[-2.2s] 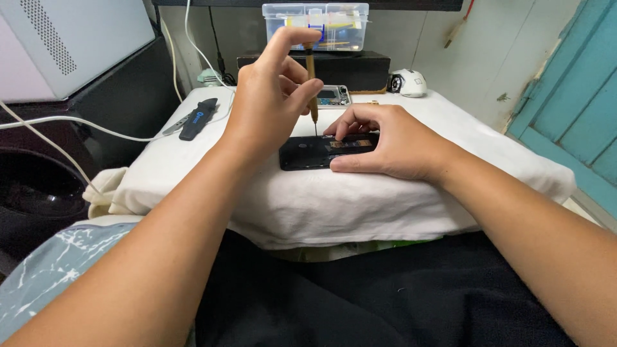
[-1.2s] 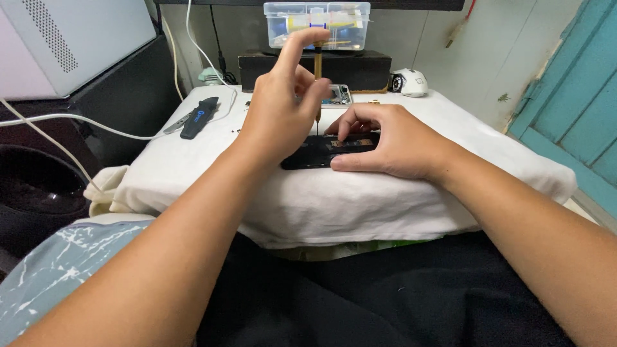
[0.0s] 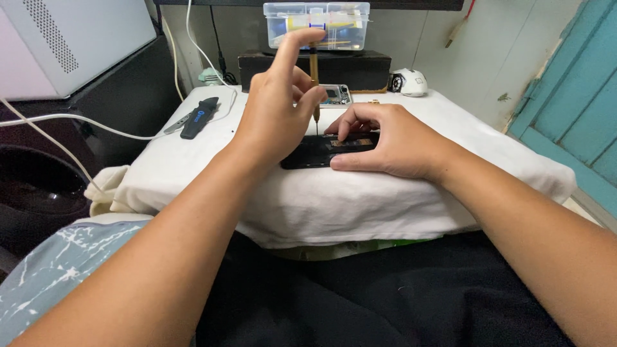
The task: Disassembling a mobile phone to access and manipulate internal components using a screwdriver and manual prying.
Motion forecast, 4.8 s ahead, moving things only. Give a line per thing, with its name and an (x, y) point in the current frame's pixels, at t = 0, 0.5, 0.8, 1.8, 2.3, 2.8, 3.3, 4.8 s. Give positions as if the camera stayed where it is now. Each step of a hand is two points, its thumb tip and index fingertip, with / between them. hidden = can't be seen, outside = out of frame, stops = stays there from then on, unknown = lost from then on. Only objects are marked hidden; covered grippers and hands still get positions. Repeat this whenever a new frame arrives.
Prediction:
gold precision screwdriver: (314, 83) (196, 85) (200, 89) (256, 95) (294, 110) (296, 111) (315, 97) (321, 99)
left hand: (318, 95)/(324, 38) (200, 85)/(177, 47) (205, 89)/(184, 52) (264, 90)/(241, 62) (300, 102)/(279, 71) (305, 104)/(283, 74) (322, 107)/(320, 53) (320, 99)/(335, 47)

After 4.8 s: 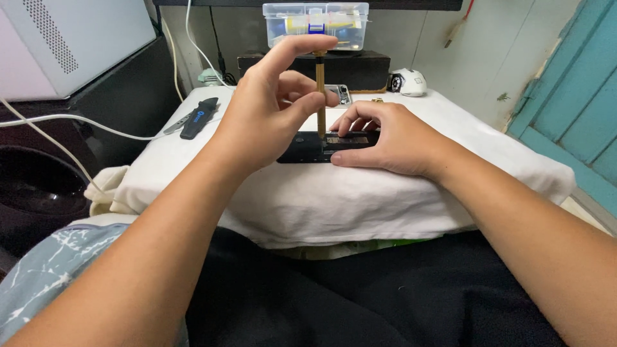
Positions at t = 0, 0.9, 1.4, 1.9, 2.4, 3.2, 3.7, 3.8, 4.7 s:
gold precision screwdriver: (321, 98) (218, 76) (205, 95) (206, 91) (283, 93) (293, 96) (294, 94) (296, 93) (317, 87)
left hand: (320, 98)/(335, 46) (228, 79)/(198, 29) (203, 94)/(179, 58) (210, 89)/(183, 51) (288, 90)/(265, 47) (297, 95)/(279, 53) (300, 93)/(284, 51) (302, 93)/(287, 48) (322, 83)/(331, 40)

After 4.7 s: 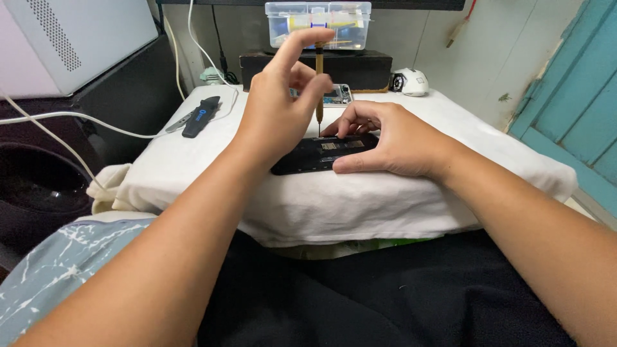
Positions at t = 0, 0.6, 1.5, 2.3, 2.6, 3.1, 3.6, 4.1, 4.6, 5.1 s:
gold precision screwdriver: (319, 87) (318, 87) (320, 87) (318, 86) (315, 87) (202, 87) (207, 90) (209, 100) stops
left hand: (324, 82)/(333, 40) (324, 85)/(331, 42) (318, 87)/(332, 42) (320, 93)/(331, 43) (319, 95)/(321, 39) (203, 86)/(184, 52) (207, 88)/(188, 53) (214, 89)/(190, 69) (215, 92)/(194, 73) (216, 91)/(195, 72)

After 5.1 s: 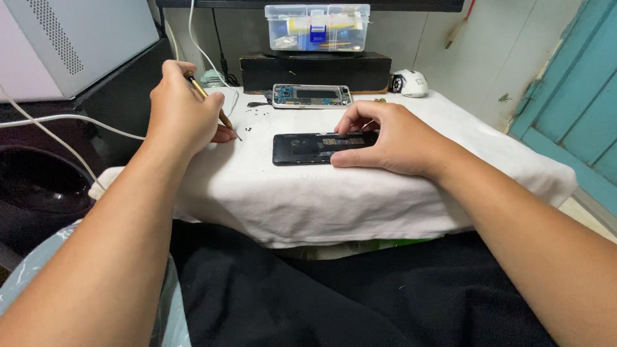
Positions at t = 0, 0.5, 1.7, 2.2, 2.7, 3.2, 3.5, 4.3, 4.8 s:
gold precision screwdriver: (212, 104) (245, 77) (319, 95) (323, 98) (321, 97) (325, 97) stops
left hand: (216, 93)/(195, 75) (255, 67)/(226, 27) (328, 100)/(327, 48) (325, 87)/(337, 48) (329, 87)/(331, 48) (314, 95)/(336, 44) (314, 88)/(338, 46) (314, 90)/(337, 44) (329, 105)/(344, 53)

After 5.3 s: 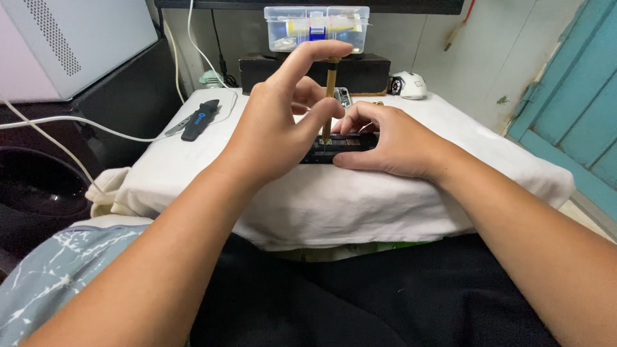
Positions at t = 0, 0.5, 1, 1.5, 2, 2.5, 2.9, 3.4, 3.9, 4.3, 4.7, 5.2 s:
gold precision screwdriver: (330, 101) (257, 71) (208, 94) (207, 92) (234, 77) (329, 97) (333, 98) (338, 102) (357, 101) stops
left hand: (325, 110)/(349, 55) (264, 74)/(246, 20) (211, 90)/(187, 60) (208, 87)/(185, 57) (236, 73)/(210, 34) (335, 94)/(320, 49) (337, 101)/(328, 52) (342, 104)/(334, 53) (345, 101)/(373, 47) (363, 101)/(373, 52) (355, 100)/(382, 46) (357, 106)/(378, 50)
right hand: (339, 162)/(344, 138) (341, 161)/(345, 138) (339, 162)/(346, 139) (339, 161)/(347, 139) (361, 163)/(348, 136) (351, 159)/(346, 130) (354, 159)/(347, 132) (352, 160)/(346, 133) (351, 159)/(338, 123) (350, 159)/(337, 121) (348, 158)/(335, 124) (348, 158)/(332, 118)

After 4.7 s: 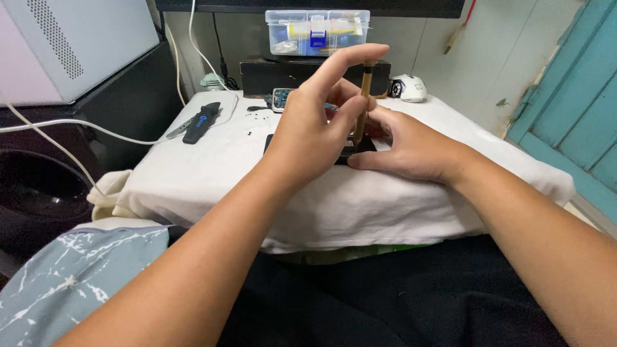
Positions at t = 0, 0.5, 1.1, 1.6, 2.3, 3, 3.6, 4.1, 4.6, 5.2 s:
gold precision screwdriver: (363, 104) (361, 103) (360, 103) (361, 103) (368, 106) (363, 107) (360, 106) (367, 107) (280, 77) (213, 99)
left hand: (356, 104)/(383, 51) (358, 109)/(379, 55) (361, 116)/(380, 57) (363, 113)/(378, 55) (365, 119)/(391, 53) (360, 123)/(387, 56) (368, 123)/(382, 60) (360, 124)/(393, 57) (287, 84)/(265, 20) (218, 102)/(189, 65)
right hand: (349, 161)/(336, 127) (349, 161)/(333, 122) (351, 162)/(344, 135) (349, 160)/(344, 138) (348, 160)/(345, 138) (347, 161)/(351, 144) (350, 163)/(343, 141) (348, 161)/(347, 146) (349, 161)/(342, 134) (352, 162)/(347, 132)

